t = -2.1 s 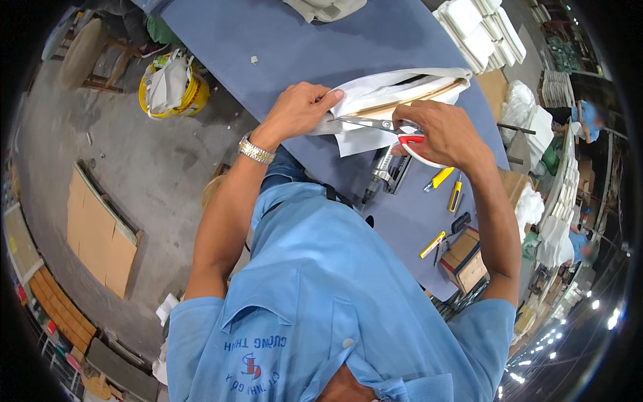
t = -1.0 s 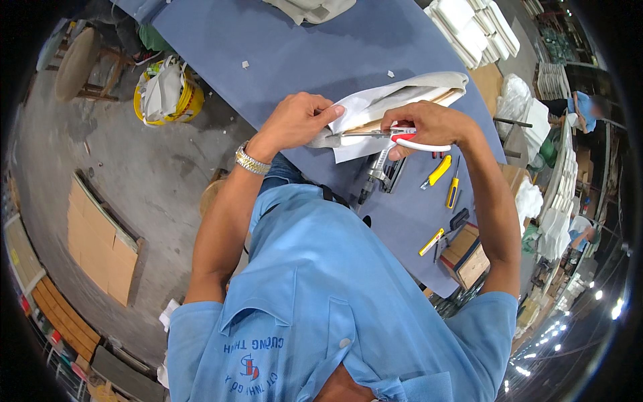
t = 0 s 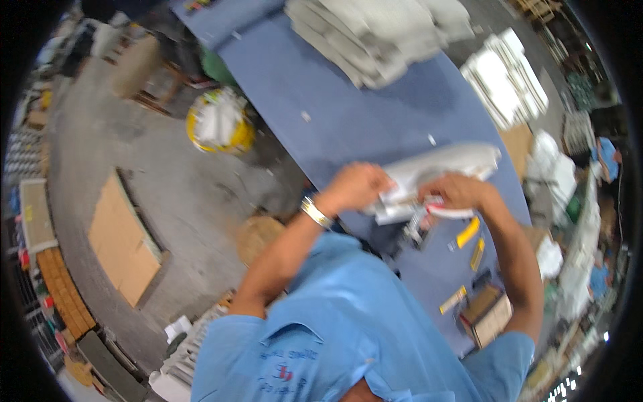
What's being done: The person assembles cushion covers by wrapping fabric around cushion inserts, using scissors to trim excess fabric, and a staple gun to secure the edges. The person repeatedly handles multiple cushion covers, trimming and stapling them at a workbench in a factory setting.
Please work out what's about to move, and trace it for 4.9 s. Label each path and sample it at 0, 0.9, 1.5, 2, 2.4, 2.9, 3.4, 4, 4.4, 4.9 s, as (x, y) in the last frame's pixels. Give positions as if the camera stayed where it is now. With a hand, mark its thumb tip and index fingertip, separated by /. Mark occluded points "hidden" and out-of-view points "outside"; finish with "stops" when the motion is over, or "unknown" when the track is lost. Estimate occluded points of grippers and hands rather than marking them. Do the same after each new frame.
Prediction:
grey fabric-covered cushion with white lining: (427, 178) (429, 176) (425, 170) (422, 169) (421, 169) (420, 169) (420, 169) (421, 166) (424, 165) (437, 165)
red and white handled scissors: (430, 206) (426, 202) (425, 197) (420, 191) (417, 189) (421, 185) (418, 186) (419, 185) (468, 225) (449, 260)
left hand: (392, 186)/(384, 184) (390, 176)/(376, 180) (385, 163)/(374, 167) (387, 159)/(376, 163) (386, 158)/(378, 163) (384, 155)/(376, 165) (386, 157)/(376, 165) (370, 159)/(366, 164) (377, 192)/(369, 163) (384, 132)/(428, 113)
right hand: (425, 222)/(425, 203) (424, 232)/(422, 198) (419, 217)/(423, 191) (413, 209)/(416, 184) (413, 206)/(415, 184) (417, 210)/(417, 176) (412, 207)/(413, 177) (417, 203)/(415, 175) (460, 220)/(473, 212) (450, 236)/(455, 228)

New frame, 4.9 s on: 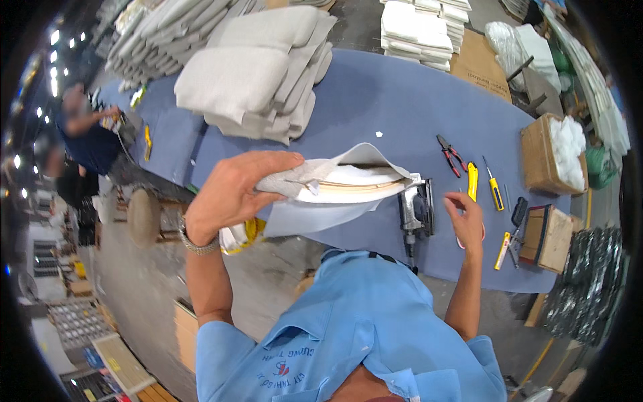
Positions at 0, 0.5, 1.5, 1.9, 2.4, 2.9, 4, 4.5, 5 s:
grey fabric-covered cushion with white lining: (337, 186) (348, 172) (302, 189) (306, 179) (318, 158) (282, 186) (354, 217) stops
left hand: (277, 199)/(294, 160) (317, 184)/(309, 147) (185, 200)/(223, 205) (209, 123)/(255, 149) (250, 69)/(273, 103) (252, 27)/(279, 92) (385, 214)/(389, 168) (381, 207)/(392, 175) (381, 203)/(390, 176)
right hand: (445, 205)/(447, 193) (344, 169)/(348, 159) (402, 178)/(401, 167) (289, 168)/(283, 160) (323, 147)/(329, 131) (300, 155)/(295, 161) (402, 183)/(401, 192) (389, 197)/(397, 189) (391, 193)/(400, 187)

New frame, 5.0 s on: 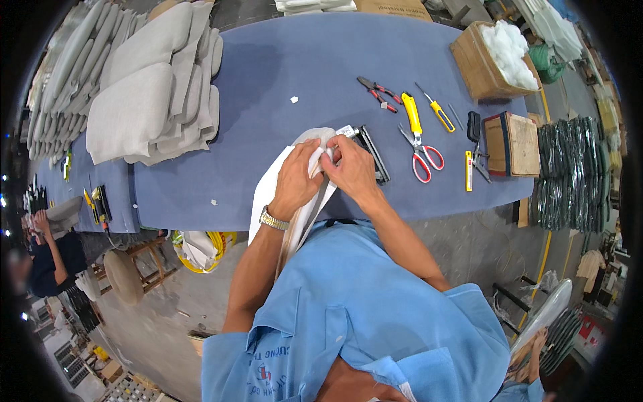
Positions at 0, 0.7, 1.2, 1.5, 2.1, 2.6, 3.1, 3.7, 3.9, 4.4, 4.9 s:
silver pneumatic staple gun: (369, 153) (369, 153) (355, 149) (352, 141) (357, 159) (354, 174) (354, 181) (360, 181) (345, 178) (350, 185) (347, 185)
left hand: (319, 170)/(317, 140) (316, 178)/(320, 144) (312, 176)/(319, 149) (313, 173)/(320, 147) (316, 179)/(321, 153) (312, 178)/(319, 152) (312, 185)/(315, 145) (320, 172)/(303, 131) (319, 175)/(305, 131) (312, 179)/(319, 136) (308, 178)/(316, 139)
right hand: (324, 157)/(332, 147) (328, 161)/(331, 159) (352, 166)/(360, 151) (353, 160)/(363, 138) (352, 175)/(358, 155) (348, 190)/(353, 168) (347, 193)/(351, 174) (355, 194)/(361, 169) (343, 190)/(350, 173) (345, 195)/(351, 179) (340, 194)/(347, 178)

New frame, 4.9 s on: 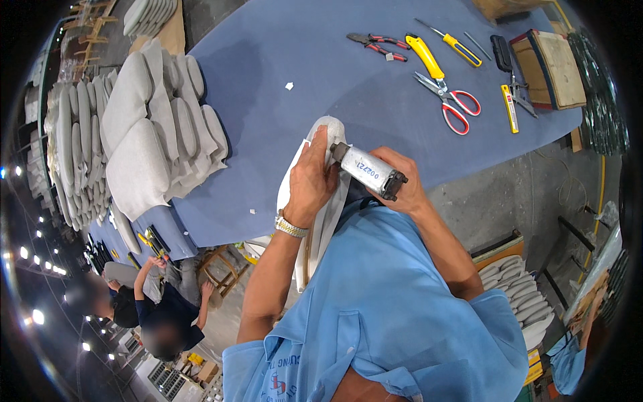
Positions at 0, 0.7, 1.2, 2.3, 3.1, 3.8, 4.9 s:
silver pneumatic staple gun: (369, 171) (351, 159) (365, 180) (377, 159) (369, 166) (374, 147) (367, 161)
left hand: (329, 168)/(322, 126) (318, 161)/(309, 122) (307, 113)/(315, 104) (337, 156)/(318, 121) (326, 165)/(315, 128) (319, 158)/(311, 118) (324, 168)/(312, 126)
right hand: (365, 181)/(368, 162) (352, 174)/(354, 154) (365, 192)/(366, 170) (369, 172)/(376, 155) (370, 181)/(369, 160) (368, 169)/(366, 143) (361, 178)/(363, 159)

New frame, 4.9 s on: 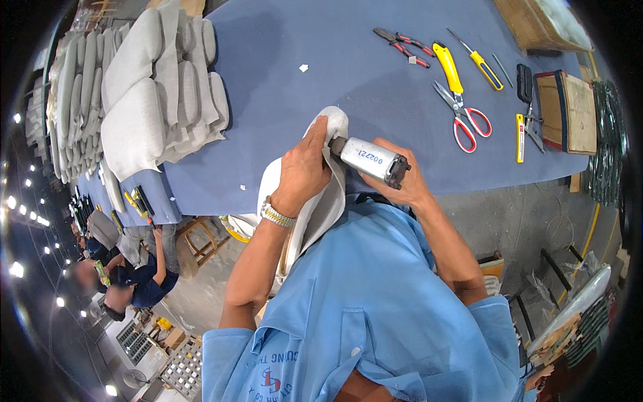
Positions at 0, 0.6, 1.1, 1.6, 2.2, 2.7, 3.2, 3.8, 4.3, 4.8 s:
grey fabric-covered cushion with white lining: (306, 189) (305, 189) (326, 191) (333, 193) (337, 194) (320, 122) (302, 120) (291, 123) (284, 115) (253, 163)
silver pneumatic staple gun: (371, 161) (367, 156) (407, 142) (404, 173) stops
left hand: (324, 158)/(321, 114) (327, 154)/(312, 112) (361, 164)/(341, 133) unknown
right hand: (361, 177)/(366, 158) (363, 174)/(368, 155) (409, 157)/(416, 134) (383, 135)/(381, 119) (380, 120)/(375, 107) (350, 28)/(345, 7) (314, 189)/(295, 178) (294, 184)/(290, 174) (294, 187)/(289, 177) (460, 136)/(470, 116)

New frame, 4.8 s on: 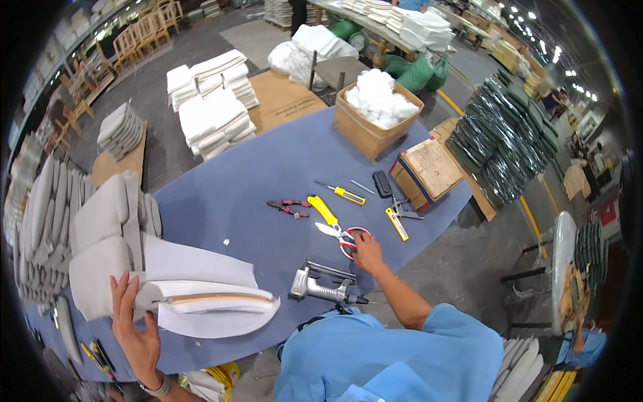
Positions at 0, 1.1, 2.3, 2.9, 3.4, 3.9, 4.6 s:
grey fabric-covered cushion with white lining: (206, 296) (207, 273) (176, 315) (181, 310) (188, 301) (190, 301) (179, 312)
red and white handled scissors: (344, 237) (318, 264) (209, 315) (201, 314) (205, 309) (199, 310) (209, 320)
left hand: (145, 316)/(134, 282) (139, 265)/(126, 244) (139, 322)/(116, 300) (145, 318)/(123, 301) (157, 317)/(138, 308) (162, 320)/(144, 311) (153, 321)/(147, 325)
right hand: (353, 253)/(354, 234) (302, 276)/(304, 254) (214, 335)/(207, 310) (206, 333)/(202, 315) (206, 325)/(200, 313) (201, 320)/(197, 324) (220, 336)/(210, 319)

